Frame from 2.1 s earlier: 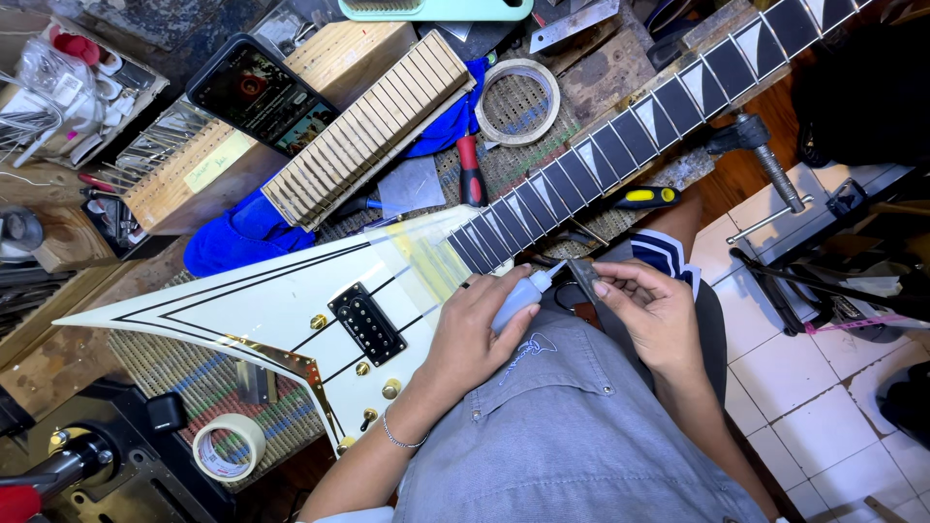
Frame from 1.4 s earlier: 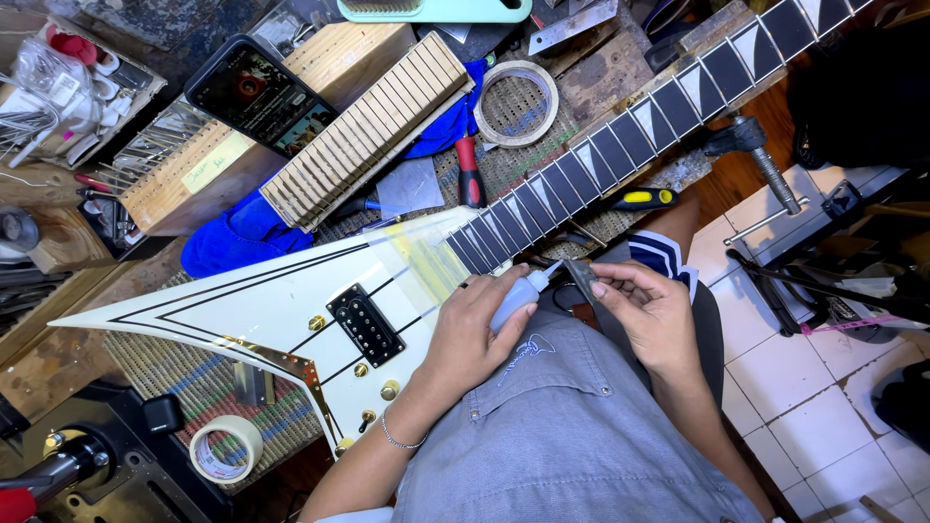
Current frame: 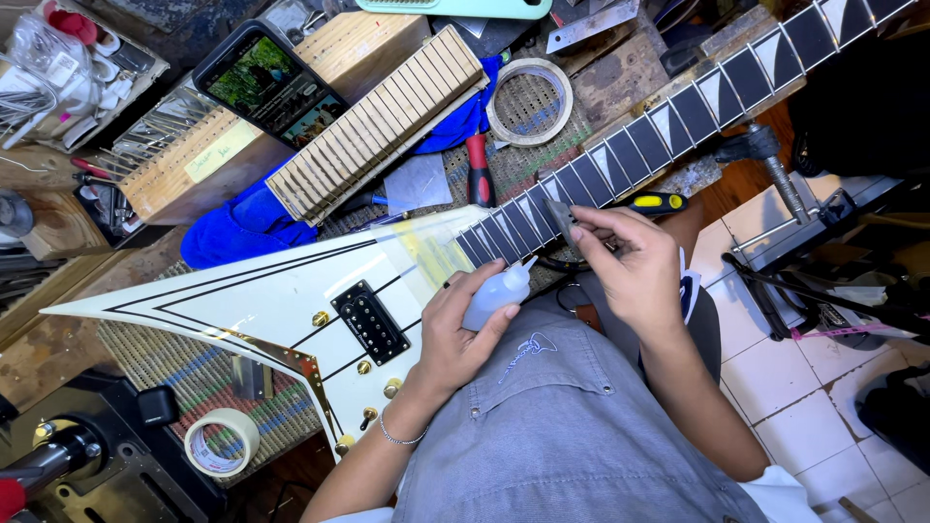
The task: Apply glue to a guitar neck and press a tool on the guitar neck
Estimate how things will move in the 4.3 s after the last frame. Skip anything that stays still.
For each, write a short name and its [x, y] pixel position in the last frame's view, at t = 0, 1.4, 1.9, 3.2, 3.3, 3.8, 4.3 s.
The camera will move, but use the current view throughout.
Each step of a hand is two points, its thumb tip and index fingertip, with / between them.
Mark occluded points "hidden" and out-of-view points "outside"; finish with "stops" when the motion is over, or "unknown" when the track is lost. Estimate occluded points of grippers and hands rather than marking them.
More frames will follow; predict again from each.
flat gray metal blade tool: [561, 219] [540, 205] [534, 206] [541, 206] [534, 200] [542, 207] [570, 256]
right hand: [573, 231]/[575, 210] [554, 225]/[540, 212] [547, 221]/[537, 209] [553, 227]/[540, 214] [549, 218]/[535, 205] [558, 226]/[543, 213] [584, 269]/[571, 254]

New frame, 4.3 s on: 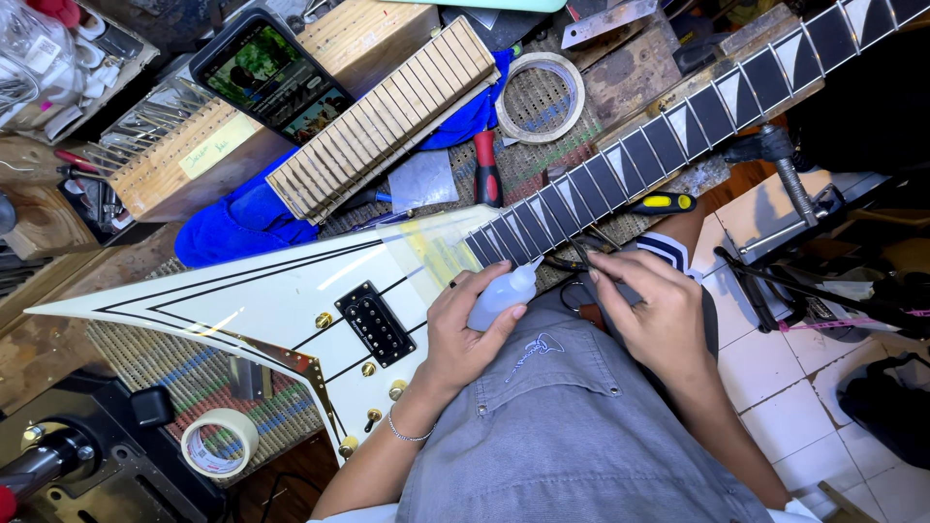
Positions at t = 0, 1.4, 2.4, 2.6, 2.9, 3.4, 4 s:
small translucent glue bottle: [504, 293] [525, 303] [525, 303] [528, 304] [529, 310] [533, 314] [535, 316]
flat gray metal blade tool: [584, 257] [599, 282] stops
left hand: [520, 304]/[505, 263] [546, 308]/[533, 274] [545, 311]/[532, 277] [549, 310]/[536, 277] [553, 319]/[543, 285] [555, 324]/[547, 289] [556, 327]/[550, 291]
right hand: [597, 271]/[586, 255] [608, 291]/[610, 271] [610, 287]/[615, 266] stops

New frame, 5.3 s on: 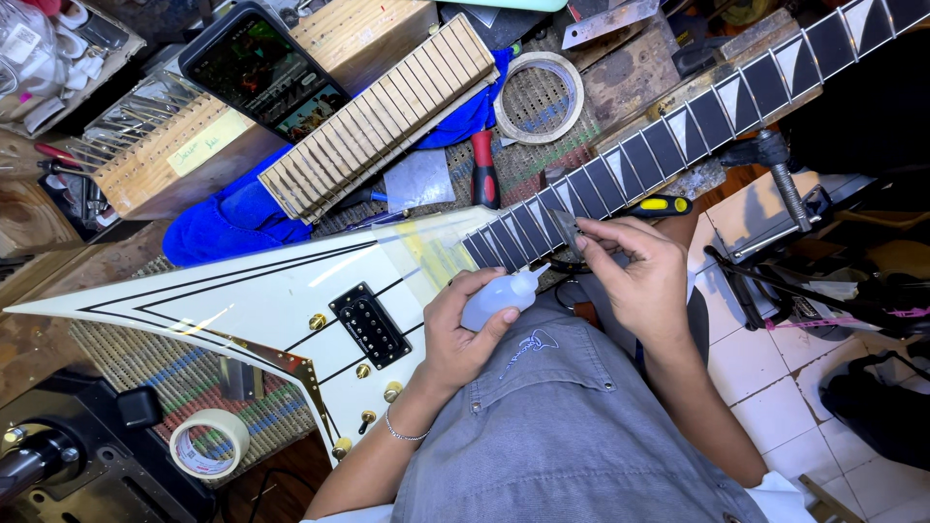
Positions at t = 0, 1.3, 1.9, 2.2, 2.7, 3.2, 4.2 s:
flat gray metal blade tool: [567, 230] [558, 215] [553, 202] [558, 214] [544, 198] [580, 254] [600, 243]
right hand: [582, 240]/[577, 219] [572, 228]/[561, 213] [569, 222]/[558, 207] [573, 234]/[560, 221] [561, 214]/[549, 202] [592, 266]/[581, 250] [618, 255]/[611, 244]

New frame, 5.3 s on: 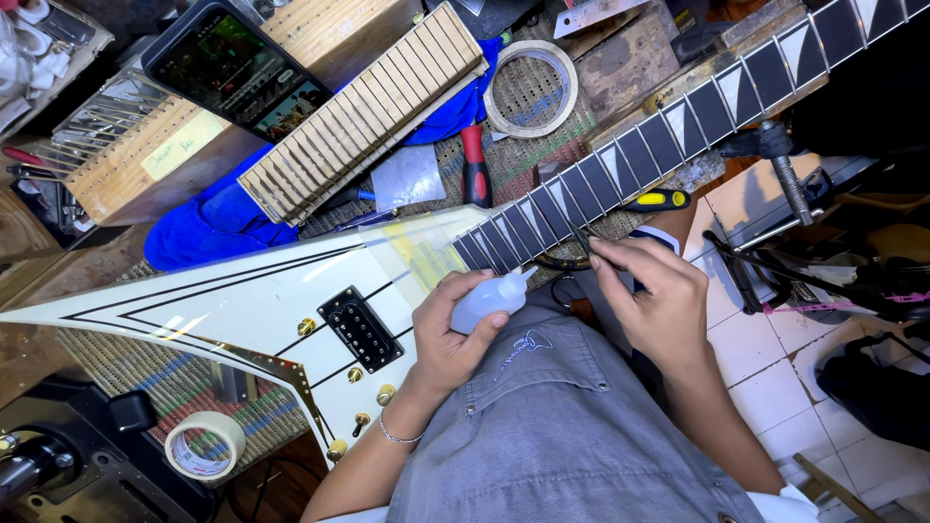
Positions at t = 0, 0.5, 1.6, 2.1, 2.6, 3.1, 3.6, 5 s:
small translucent glue bottle: [490, 301] [489, 300] [488, 298] [489, 301] [490, 301] [490, 300] [491, 300] [520, 304]
flat gray metal blade tool: [583, 240] [577, 220] [601, 202] [581, 224] [568, 210] [568, 208] [564, 201] [596, 284]
left hand: [502, 309]/[488, 272] [501, 308]/[486, 271] [498, 309]/[484, 272] [500, 310]/[488, 272] [501, 309]/[487, 272] [503, 310]/[488, 273] [506, 310]/[491, 273] [542, 309]/[530, 276]
right hand: [597, 254]/[588, 240] [591, 241]/[580, 226] [611, 212]/[606, 198] [594, 236]/[591, 222] [584, 224]/[577, 207] [583, 228]/[572, 213] [583, 220]/[569, 206] [609, 295]/[610, 275]

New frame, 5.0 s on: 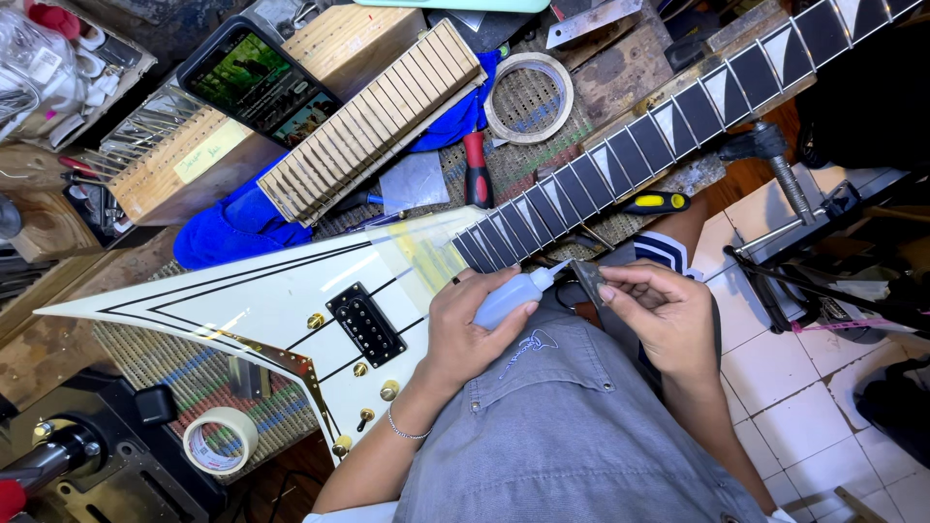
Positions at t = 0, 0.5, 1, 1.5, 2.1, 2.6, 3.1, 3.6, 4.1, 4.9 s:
flat gray metal blade tool: [589, 282] [590, 279] [591, 281] [590, 281] [589, 281] [590, 282] [582, 242] [555, 203] stops
right hand: [601, 292]/[602, 273] [599, 291]/[603, 267] [602, 291]/[605, 270] [602, 290]/[604, 270] [601, 290]/[603, 269] [602, 291]/[604, 269] [592, 252]/[596, 231] [572, 217]/[567, 197] stops

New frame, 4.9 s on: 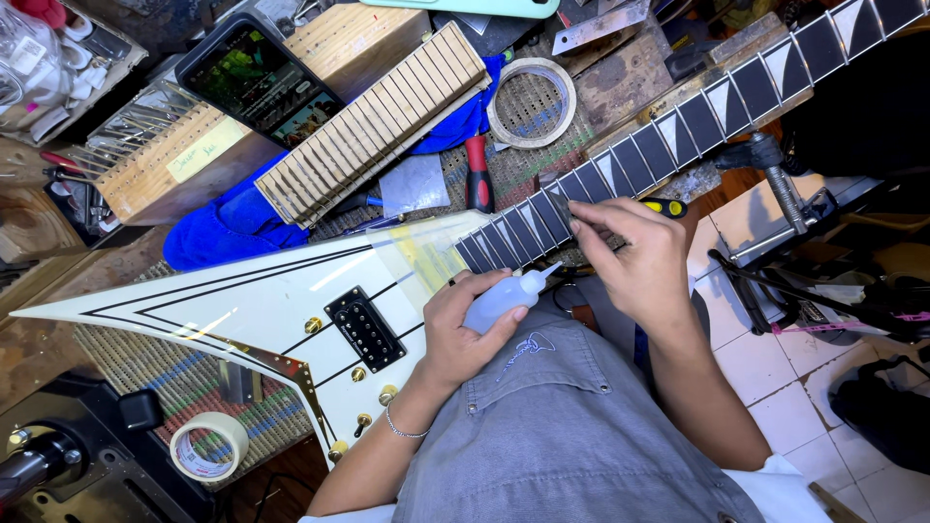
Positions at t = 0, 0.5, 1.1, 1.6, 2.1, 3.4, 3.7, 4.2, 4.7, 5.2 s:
small translucent glue bottle: [504, 299] [506, 297] [506, 299] [505, 298] [505, 298] [499, 316] [522, 203] [542, 92] [533, 87] [507, 121]
flat gray metal blade tool: [561, 209] [570, 223] [576, 234] [575, 233] [577, 237] [601, 284] [594, 289] [609, 302] [612, 289] [620, 289]
left hand: [526, 307]/[510, 272] [525, 305]/[510, 272] [525, 305]/[509, 270] [525, 306]/[509, 271] [524, 306]/[508, 271] [531, 323]/[500, 264] [549, 218]/[532, 169] [548, 109]/[535, 80] [527, 108]/[522, 70] [491, 156]/[475, 137]
right hand: [582, 222]/[570, 205] [590, 240]/[579, 224] [589, 247]/[580, 235] [587, 252]/[578, 240] [589, 252]/[577, 239] [614, 296]/[616, 280] [606, 305]/[608, 289] [620, 312]/[623, 295] [618, 299]/[630, 275] [627, 299]/[634, 278]

